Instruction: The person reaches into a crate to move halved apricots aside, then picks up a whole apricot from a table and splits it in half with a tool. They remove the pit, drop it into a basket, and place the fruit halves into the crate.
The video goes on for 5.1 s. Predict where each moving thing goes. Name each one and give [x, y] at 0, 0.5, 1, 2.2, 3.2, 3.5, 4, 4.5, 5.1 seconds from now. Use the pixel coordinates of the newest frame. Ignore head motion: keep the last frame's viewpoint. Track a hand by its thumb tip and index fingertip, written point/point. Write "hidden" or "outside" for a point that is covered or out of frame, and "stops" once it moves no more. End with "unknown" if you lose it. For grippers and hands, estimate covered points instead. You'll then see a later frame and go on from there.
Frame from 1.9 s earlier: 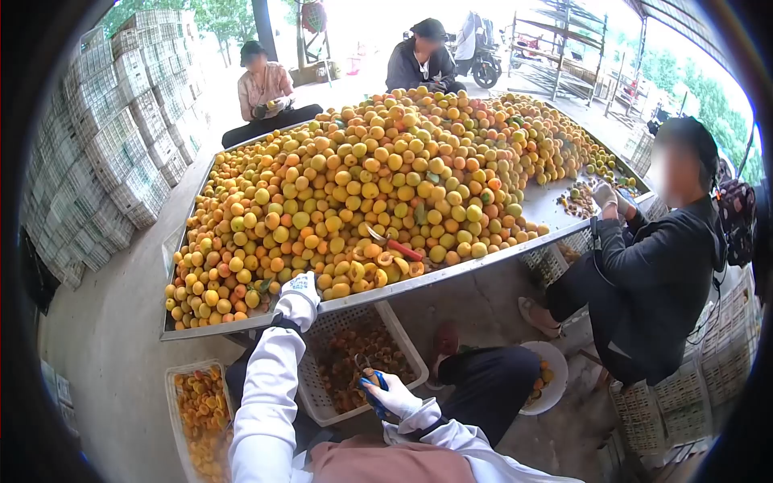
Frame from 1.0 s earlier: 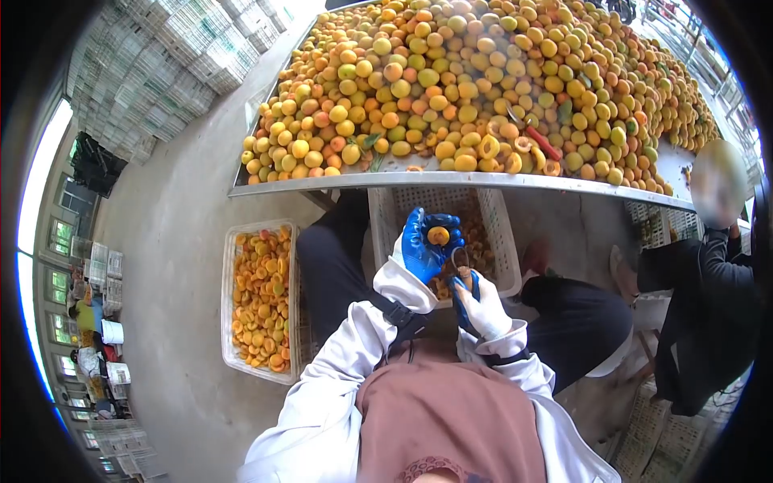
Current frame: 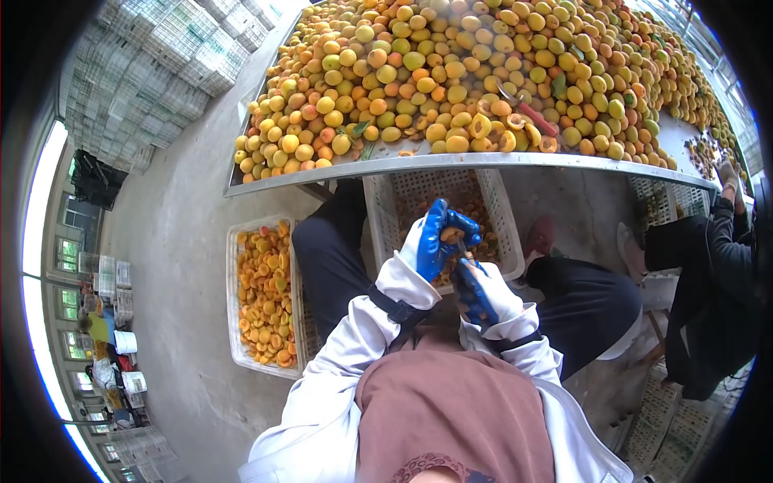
pitting tool with metal loop and wooden handle: [467, 258] [457, 265] [453, 268] [472, 253] [464, 253] [467, 253] [466, 261] [480, 247] [461, 255]
apricot half: hidden hidden hidden hidden [457, 220] [461, 227] [465, 240] hidden hidden
left hand: [439, 202]/[466, 228] [436, 204]/[457, 237] [432, 197]/[453, 220] [414, 150]/[401, 140] [441, 199]/[464, 204] [453, 205]/[474, 212] [464, 216]/[477, 233] [433, 200]/[434, 191] [337, 163]/[326, 145]
right hand: [461, 263]/[462, 280] [452, 272]/[452, 285] [461, 285]/[452, 290] [462, 264]/[464, 259] [459, 266]/[456, 260] [462, 264]/[458, 258] [460, 266]/[451, 271] [470, 257]/[468, 267] [453, 266]/[456, 257]

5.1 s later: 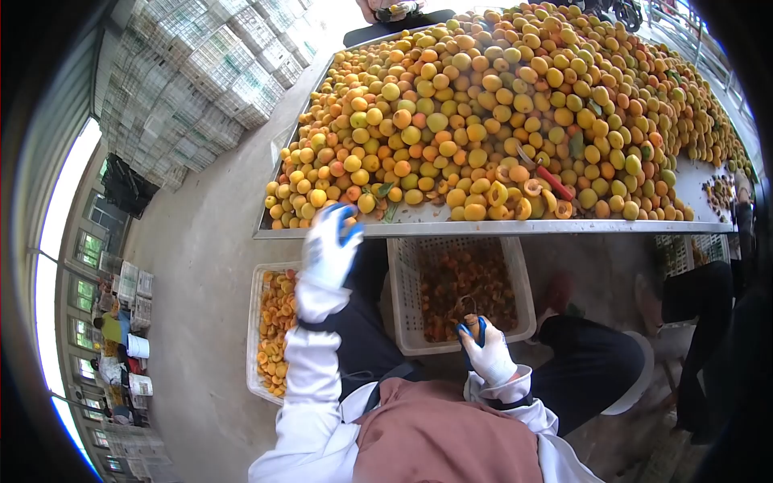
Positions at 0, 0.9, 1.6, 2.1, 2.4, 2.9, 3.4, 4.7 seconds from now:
pitting tool with metal loop and wooden handle: [471, 320] [480, 321] [471, 326] [497, 308] [506, 310] [487, 321] [498, 312] [467, 322]
apricot half: hidden [429, 186] [296, 266] [469, 308] [484, 308] [469, 312] hidden hidden
left hand: [359, 229]/[349, 212] [424, 194]/[431, 178] [289, 258]/[306, 264] [462, 307]/[468, 301] [480, 320]/[483, 302] [462, 319]/[466, 305] [277, 297]/[262, 278] [434, 252]/[457, 246]
right hand: [462, 330]/[467, 321] [470, 333]/[474, 324] [462, 336]/[467, 327] [477, 321]/[483, 310] [487, 319]/[495, 315] [473, 328]/[484, 323] [482, 320]/[492, 312] [463, 335]/[461, 323]

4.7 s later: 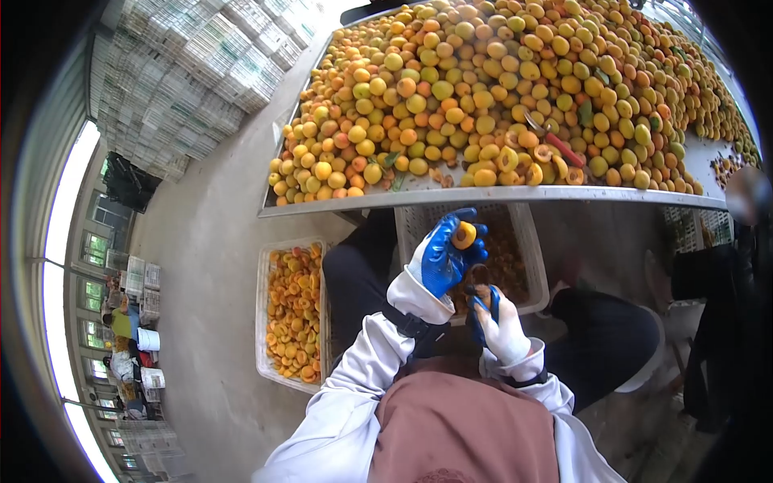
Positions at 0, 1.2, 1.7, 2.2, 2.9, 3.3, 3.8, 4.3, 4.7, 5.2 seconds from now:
pitting tool with metal loop and wooden handle: [481, 291] [507, 281] [492, 287] [489, 289] [489, 288] [491, 290] [490, 288] [490, 299] [491, 298] [500, 290]
apricot half: [464, 235] [505, 260] [476, 256] [484, 267] [487, 265] [488, 267] [486, 269] [491, 275] stops
left hand: [445, 217]/[468, 212] [495, 257]/[510, 242] [463, 237]/[491, 245] [473, 243]/[496, 262] [477, 245]/[492, 263] [481, 250]/[490, 264] [473, 249]/[493, 264] [481, 251]/[498, 269] [486, 244]/[511, 263] [398, 222]/[417, 224]
right hand: [477, 305]/[475, 292] [506, 280]/[496, 291] [488, 297]/[481, 289] [485, 298]/[476, 298] [486, 300]/[479, 297] [490, 297]/[479, 307] [483, 301]/[483, 297] [486, 301]/[475, 313] [490, 297]/[476, 313] [490, 301]/[496, 300]

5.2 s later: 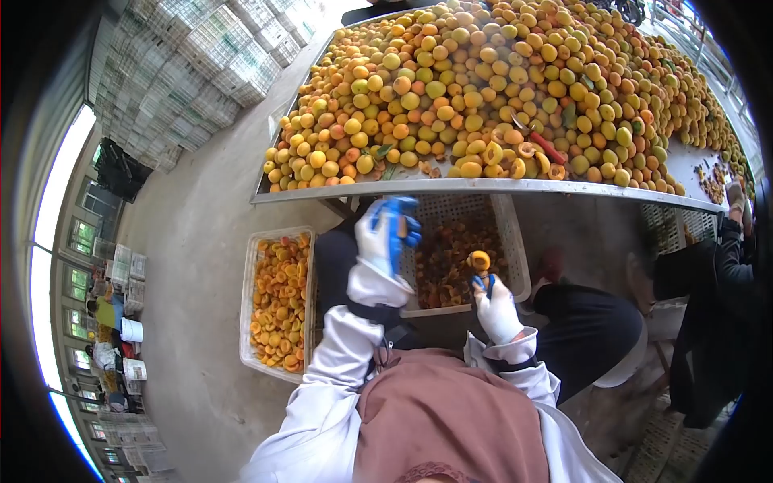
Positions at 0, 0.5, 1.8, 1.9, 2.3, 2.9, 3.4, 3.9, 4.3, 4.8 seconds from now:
pitting tool with metal loop and wooden handle: [483, 275] [481, 292] [510, 256] [517, 250] [500, 256] [476, 274] [467, 279] [468, 276] [462, 278] [485, 263]
apricot half: [479, 260] [462, 283] hidden hidden hidden hidden hidden hidden hidden hidden
yellow apricot: hidden hidden [458, 193] [468, 218] [467, 235] [464, 258] [459, 259] [459, 255] [456, 254] [448, 243]
left hand: [389, 202]/[406, 206] [318, 208]/[310, 198] [442, 184]/[456, 176] [450, 208]/[468, 199] [475, 245]/[493, 249] [452, 225]/[479, 243] [451, 223]/[470, 247] [447, 217]/[472, 243] [457, 217]/[459, 244] [438, 216]/[462, 225]
right hand: [474, 285]/[479, 285] [464, 307]/[479, 298] [495, 269]/[500, 257] [497, 263]/[500, 252] [488, 267]/[490, 257] [469, 285]/[468, 279] [463, 291]/[457, 295] [461, 285]/[459, 282] [463, 293]/[460, 303] [466, 278]/[469, 265]

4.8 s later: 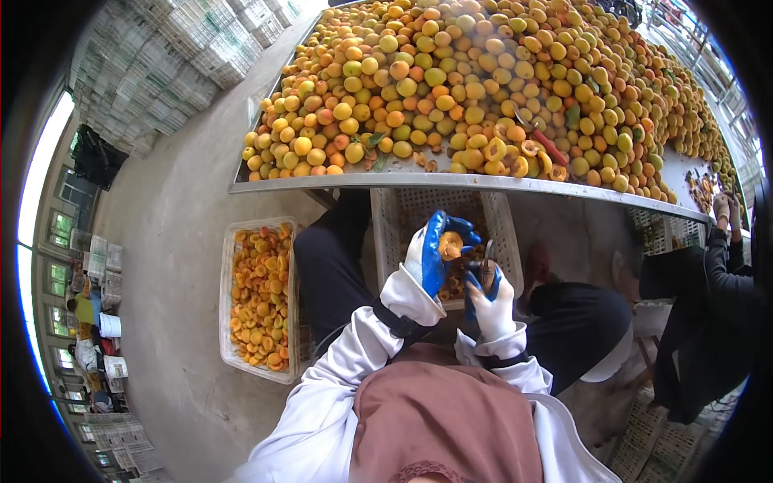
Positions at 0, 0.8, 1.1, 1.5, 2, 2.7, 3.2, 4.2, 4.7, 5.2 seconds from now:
pitting tool with metal loop and wooden handle: [487, 266] [466, 271] [463, 273] [481, 270] [474, 266] [474, 270] [472, 278] [488, 265] [465, 272] [478, 273]
apricot half: hidden hidden hidden hidden [453, 224] [476, 248] [473, 258] hidden hidden hidden
left hand: [442, 217]/[465, 226] [267, 216]/[271, 208] [418, 175]/[430, 133] [486, 160]/[501, 143] [440, 206]/[461, 201] [467, 226]/[483, 238] [472, 220]/[484, 248] [387, 199]/[387, 192] [427, 190]/[431, 151] [540, 172]/[548, 161]
right hand: [467, 280]/[470, 267] [458, 284]/[471, 273] [456, 284]/[467, 275] [473, 283]/[483, 273] [469, 283]/[473, 269] [467, 285]/[472, 275] [467, 287]/[466, 297] [477, 272]/[480, 282] [455, 286]/[462, 274] [471, 284]/[477, 279]

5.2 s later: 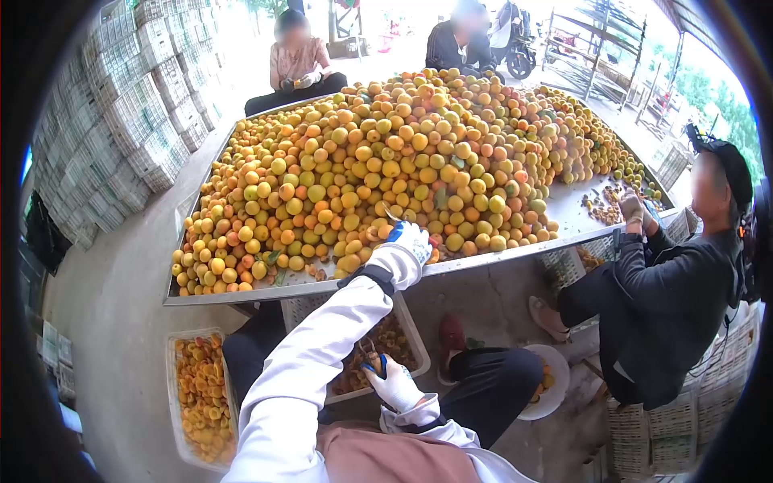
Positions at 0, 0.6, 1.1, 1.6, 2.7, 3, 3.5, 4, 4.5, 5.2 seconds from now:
pitting tool with metal loop and wooden handle: [371, 357] [396, 346] [371, 350] [374, 353] [368, 364] [374, 356] [356, 362] [371, 361] [372, 361] [369, 355]
apricot half: hidden [351, 281] [356, 329] [362, 337] [362, 336] hidden hidden hidden hidden hidden
apricot half: hidden hidden hidden hidden hidden hidden hidden hidden [357, 235] [356, 334]
left hand: [412, 260]/[419, 248] [347, 276]/[356, 269] [342, 316]/[362, 314] [353, 325]/[373, 323] [351, 313]/[371, 323] [259, 303]/[264, 296] [232, 312]/[219, 298] [383, 259]/[387, 240] [360, 243]/[355, 226] [348, 318]/[365, 320]
right hand: [365, 368]/[373, 363] [381, 357]/[386, 348] [365, 361]/[366, 356] [372, 358]/[369, 370] [371, 370]/[367, 373] [365, 363]/[370, 371] [353, 375]/[362, 368] [366, 371]/[374, 365] [365, 372]/[373, 364] [364, 366]/[367, 358]

